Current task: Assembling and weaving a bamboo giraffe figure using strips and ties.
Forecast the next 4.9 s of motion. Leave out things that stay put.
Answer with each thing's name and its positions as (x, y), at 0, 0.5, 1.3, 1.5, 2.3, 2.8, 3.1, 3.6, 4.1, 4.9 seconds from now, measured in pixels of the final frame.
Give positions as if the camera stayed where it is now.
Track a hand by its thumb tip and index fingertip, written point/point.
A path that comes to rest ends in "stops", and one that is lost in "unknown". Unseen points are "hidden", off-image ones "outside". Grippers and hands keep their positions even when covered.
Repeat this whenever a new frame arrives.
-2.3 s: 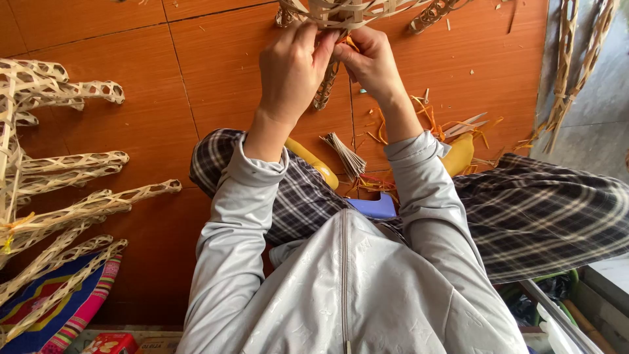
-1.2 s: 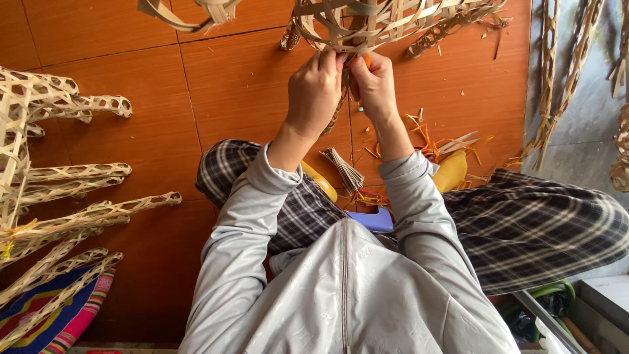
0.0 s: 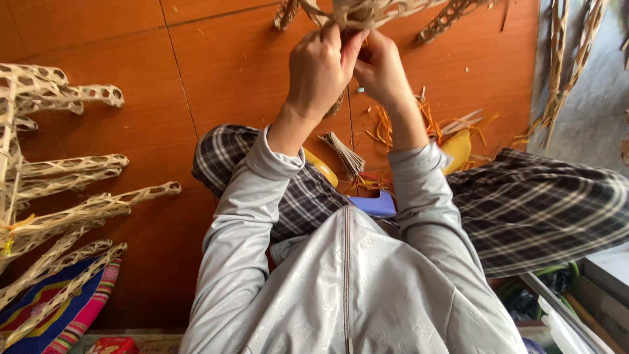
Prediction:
woven bamboo giraffe figure: (374, 8) (355, 12) (351, 12) (342, 9) outside outside outside outside outside outside
orange tie strip: hidden hidden (369, 33) (381, 56) (368, 52) (364, 52) (358, 65) hidden hidden hidden
left hand: (363, 32)/(342, 32) (363, 29)/(345, 35) (370, 18)/(353, 21) (354, 17)/(338, 18) (344, 47)/(351, 42) (347, 53)/(353, 44) (347, 54)/(354, 42) (351, 54)/(358, 44) (350, 60)/(359, 58) (352, 49)/(350, 57)
right hand: (345, 47)/(346, 36) (335, 48)/(350, 30) (359, 55)/(370, 17) (389, 68)/(382, 47) (372, 58)/(373, 63) (369, 50)/(380, 47) (360, 68)/(362, 54) (376, 47)/(386, 34) (367, 59)/(358, 62) (359, 65)/(353, 56)

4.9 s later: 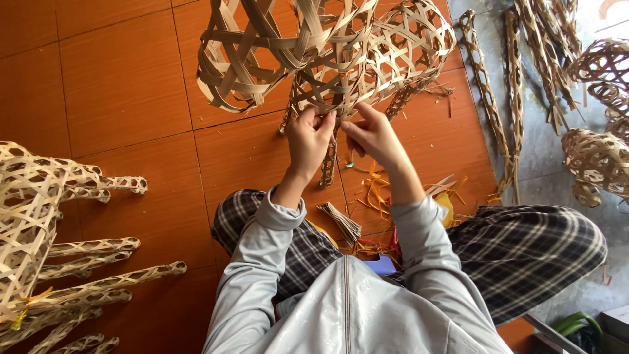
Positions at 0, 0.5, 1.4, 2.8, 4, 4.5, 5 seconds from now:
woven bamboo giraffe figure: (354, 57) (358, 56) (364, 59) (358, 58) (359, 69) (362, 69) (365, 71)
orange tie strip: hidden (341, 116) (354, 127) hidden hidden (362, 137) (368, 133)
left hand: (333, 112)/(333, 118) (338, 121)/(343, 125) (352, 129)/(353, 123) (352, 137)/(351, 132) (357, 135)/(358, 130) (349, 143)/(355, 136) (357, 133)/(357, 124)
right hand: (340, 123)/(335, 119) (343, 122)/(345, 118) (354, 126)/(356, 123) (361, 134)/(362, 131) (369, 135)/(370, 126) (382, 141)/(373, 137) (358, 143)/(360, 136)

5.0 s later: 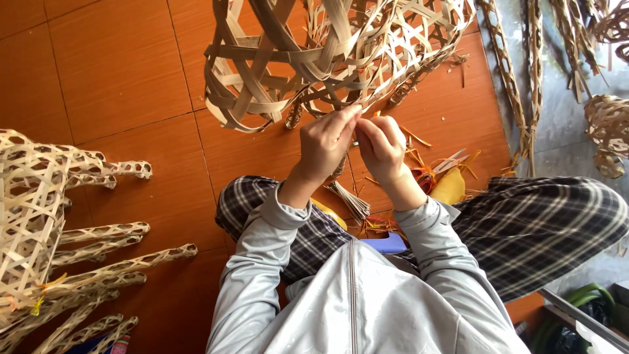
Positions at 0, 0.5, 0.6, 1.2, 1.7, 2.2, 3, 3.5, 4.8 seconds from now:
woven bamboo giraffe figure: (364, 47) (364, 52) (363, 51) (366, 58) (365, 60) (349, 71) (369, 40) (374, 41) (381, 26)
red-handled scissors: (434, 171) (434, 171) (434, 171) (434, 171) (434, 171) (435, 172) (384, 213) (416, 182) (427, 156)
orange tie strip: (368, 115) (353, 118) (348, 124) (353, 118) (350, 117) (343, 119) (348, 116) (353, 118) (350, 92)
left hand: (356, 116)/(356, 106) (349, 122)/(347, 113) (343, 121)/(338, 120) (346, 130)/(343, 132) (353, 123)/(349, 124) (346, 121)/(346, 125) (345, 125)/(341, 133) (346, 134)/(344, 131) (348, 153)/(343, 152)
right hand: (358, 126)/(360, 119) (358, 127)/(356, 120) (357, 131)/(355, 124) (369, 105)/(377, 105) (348, 160)/(344, 151) (416, 178)/(419, 181) (394, 213)/(389, 211) (422, 203)/(410, 194) (408, 160)/(420, 160)

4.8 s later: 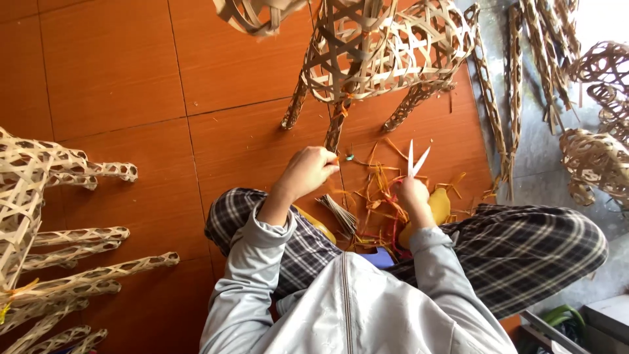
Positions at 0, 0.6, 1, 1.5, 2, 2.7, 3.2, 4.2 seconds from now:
woven bamboo giraffe figure: (375, 51) (375, 51) (382, 70) (365, 77) (380, 91) (381, 92) (379, 96) (369, 100)
left hand: (338, 169)/(334, 167) (299, 74)/(296, 43) (339, 112)/(335, 101) (311, 100)/(310, 92) (320, 102)/(312, 86) (318, 91)/(317, 83) (318, 90)/(317, 83) (351, 142)/(352, 143)
right hand: (393, 178)/(404, 179) (331, 135)/(346, 116) (380, 123)/(389, 113) (378, 110)/(375, 98) (393, 117)/(388, 106) (422, 177)/(417, 168) (396, 148)/(389, 139) (357, 155)/(351, 142)

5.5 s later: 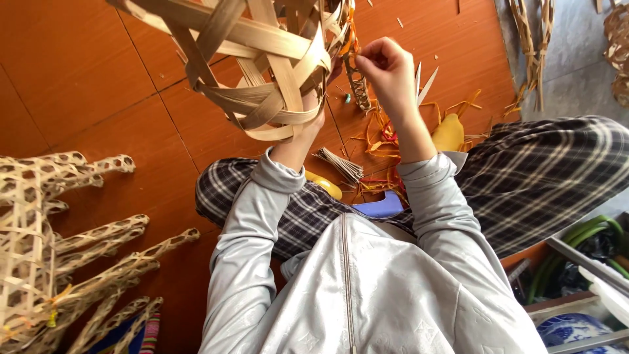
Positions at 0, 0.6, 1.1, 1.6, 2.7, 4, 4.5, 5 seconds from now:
woven bamboo giraffe figure: (290, 34) (265, 16) (266, 6) (267, 8) outside outside (362, 59) (361, 77)
long orange tie strip: (352, 43) (339, 48) (338, 40) (338, 36) (334, 115) (323, 63) (340, 70) (337, 106)
left hand: (317, 70)/(326, 52) (327, 87)/(329, 89) (319, 67)/(323, 46) (320, 61)/(318, 61) (343, 75)/(340, 71) (305, 51)/(312, 55) (333, 68)/(337, 72) (316, 77)/(326, 83)
right hand: (355, 56)/(359, 57) (332, 86)/(332, 78) (332, 65)/(338, 63) (341, 61)/(347, 51) (346, 188)/(342, 192) (367, 40)/(378, 46) (374, 34)/(373, 48) unknown

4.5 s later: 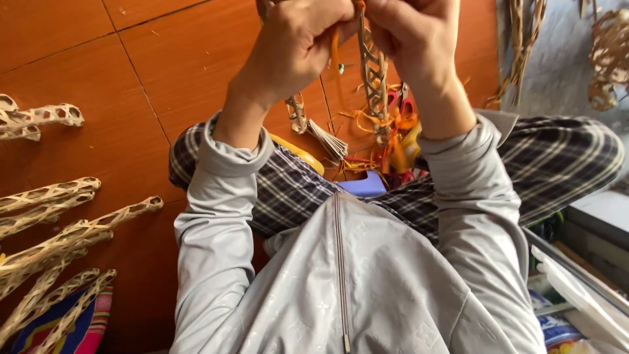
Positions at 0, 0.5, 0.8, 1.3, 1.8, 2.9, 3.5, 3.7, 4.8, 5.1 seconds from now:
woven bamboo giraffe figure: (366, 20) (363, 39) outside outside outside outside outside outside outside outside
red-handled scissors: (401, 98) (401, 98) (401, 98) (401, 98) (401, 98) (401, 98) (401, 98) (401, 98) (415, 88) (418, 77)
long orange tie strip: (339, 29) (333, 70) (346, 10) (328, 4) (340, 4) outside (342, 22) outside (302, 15) (309, 16)
left hand: (332, 26)/(337, 30) (313, 34)/(325, 42) (336, 22)/(334, 10) (334, 28)/(333, 19) (330, 16)/outside (329, 28)/(324, 32) (330, 27)/(328, 35) (317, 9)/(315, 19) (298, 18)/(297, 31) (299, 26)/(297, 35)

